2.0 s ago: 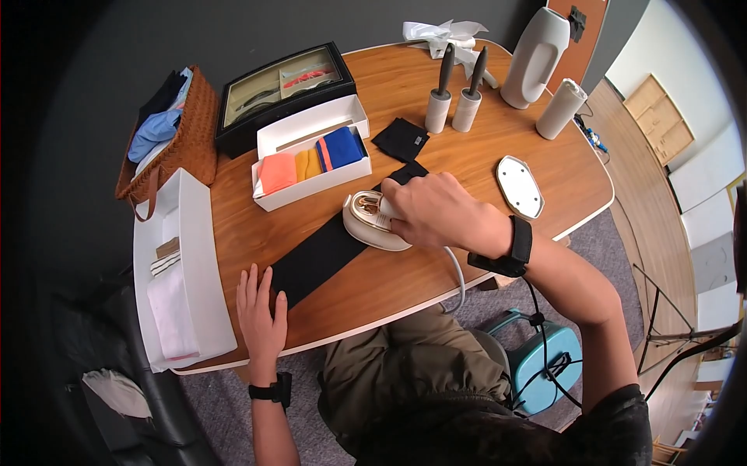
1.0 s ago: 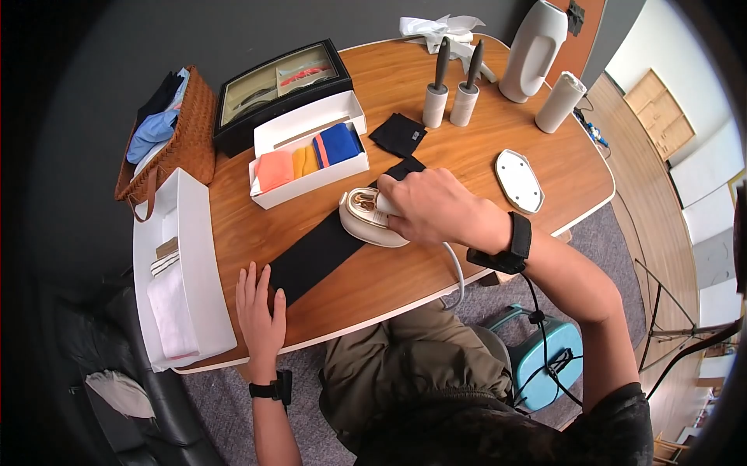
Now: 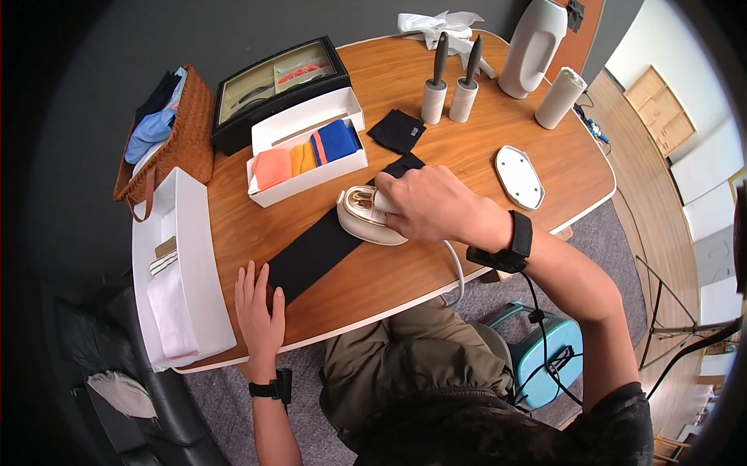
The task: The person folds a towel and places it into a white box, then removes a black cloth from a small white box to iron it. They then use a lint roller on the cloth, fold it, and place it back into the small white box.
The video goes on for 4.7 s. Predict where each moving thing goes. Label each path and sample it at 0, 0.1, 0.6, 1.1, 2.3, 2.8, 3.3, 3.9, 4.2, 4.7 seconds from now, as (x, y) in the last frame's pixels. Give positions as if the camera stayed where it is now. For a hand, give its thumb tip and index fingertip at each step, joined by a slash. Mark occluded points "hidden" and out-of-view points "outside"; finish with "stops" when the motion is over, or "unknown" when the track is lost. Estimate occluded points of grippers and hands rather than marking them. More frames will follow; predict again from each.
right hand: (395, 217)/(399, 190) (394, 217)/(398, 190) (390, 217)/(397, 191) (398, 212)/(400, 191) (387, 205)/(393, 181) (388, 203)/(393, 178) (387, 202)/(391, 177) (383, 205)/(391, 180) stops

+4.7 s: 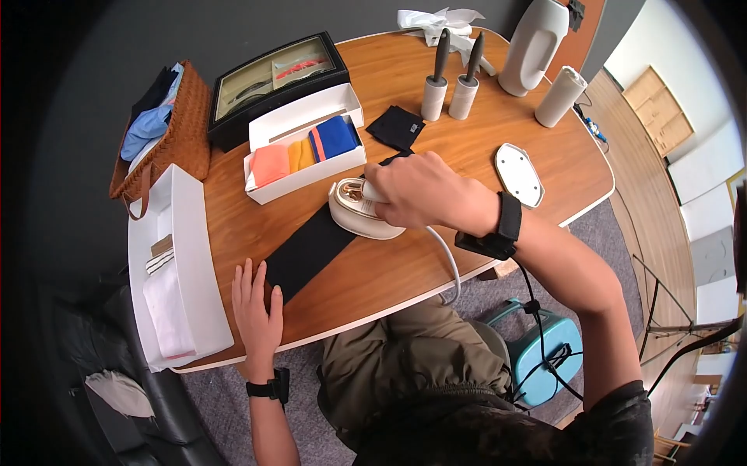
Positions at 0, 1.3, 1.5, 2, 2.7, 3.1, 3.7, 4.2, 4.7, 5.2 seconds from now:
right hand: (383, 207)/(389, 181) (388, 211)/(394, 187) (386, 209)/(393, 185) (388, 214)/(396, 189) (387, 213)/(395, 187) (389, 211)/(397, 186) (395, 207)/(397, 186) (390, 213)/(400, 189) (400, 216)/(405, 192) (393, 206)/(402, 184)

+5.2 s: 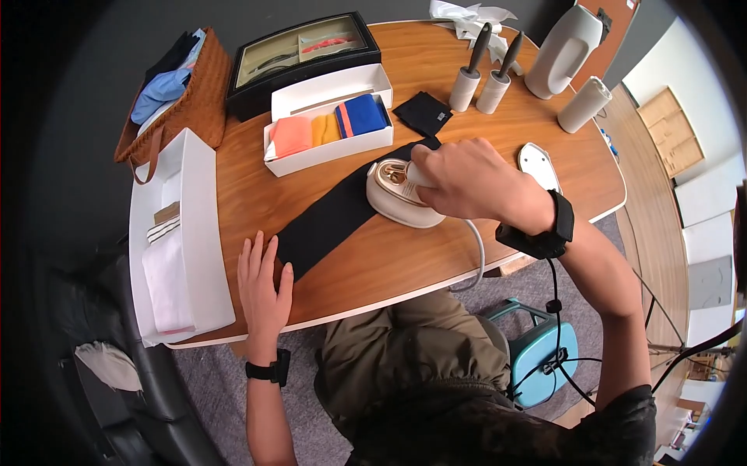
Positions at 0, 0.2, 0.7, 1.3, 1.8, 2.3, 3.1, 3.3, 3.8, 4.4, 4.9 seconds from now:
small white handheld iron: (404, 193) (381, 203) (333, 212) (350, 200) (362, 192) (340, 216) (328, 208) (327, 212) (327, 207) stops
right hand: (424, 189)/(435, 169) (395, 203)/(410, 177) (349, 212)/(359, 187) (366, 197)/(378, 172) (383, 190)/(390, 168) (359, 215)/(364, 189) (344, 206)/(349, 182) (345, 210)/(349, 187) (342, 206)/(347, 182) (345, 204)/(350, 181) (347, 203)/(355, 185)

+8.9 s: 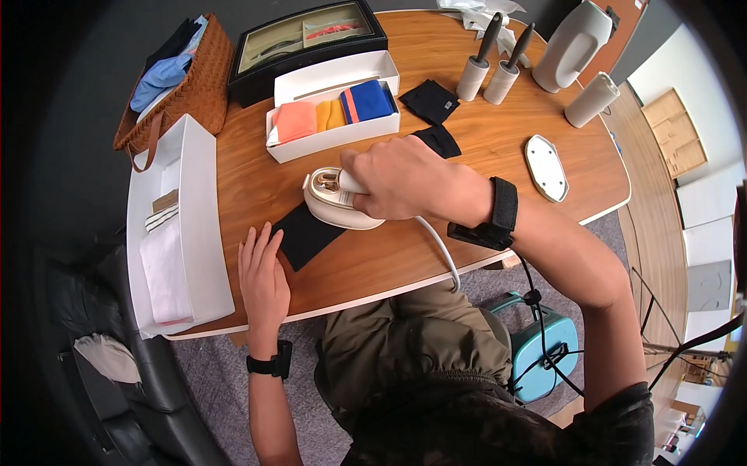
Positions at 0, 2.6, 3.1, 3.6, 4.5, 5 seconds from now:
small white handheld iron: (343, 197) (343, 197) (344, 197) (344, 197) (351, 190) (371, 173)
right hand: (360, 199)/(367, 170) (361, 199)/(366, 171) (361, 199)/(365, 171) (359, 198)/(366, 170) (371, 188)/(376, 164) (389, 172)/(398, 151)

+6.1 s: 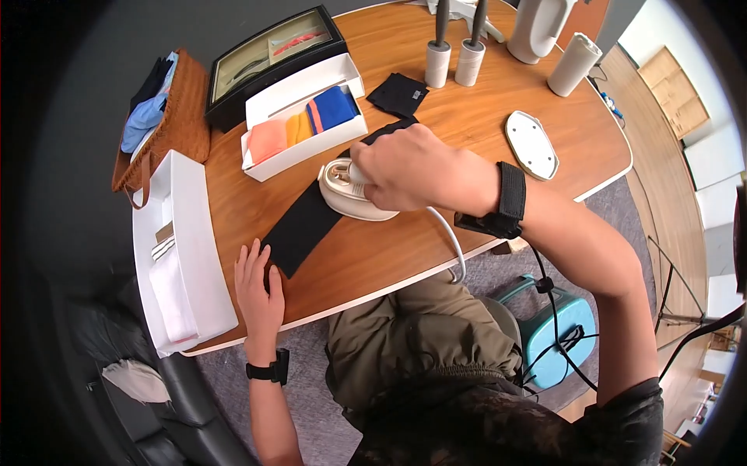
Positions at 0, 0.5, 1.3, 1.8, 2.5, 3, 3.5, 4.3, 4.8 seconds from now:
small white handheld iron: (357, 190) (379, 186) (376, 217) (328, 228) (339, 225) (347, 228) (352, 217) (358, 213) (373, 195)
long black cloth strip: (319, 206) (334, 185) (334, 239) (313, 259) (316, 249) stops
left hand: (273, 269)/(269, 248) (333, 231)/(330, 211) (327, 294)/(322, 285) (325, 283)/(314, 287) (321, 274)/(314, 283) (349, 260)/(340, 267) stops
right hand: (375, 183)/(381, 160) (399, 182)/(403, 161) (394, 219)/(414, 189) (346, 225)/(355, 199) (363, 218)/(371, 193) (374, 224)/(381, 200) (380, 214)/(389, 191) (380, 206)/(392, 182) (392, 189)/(406, 164)

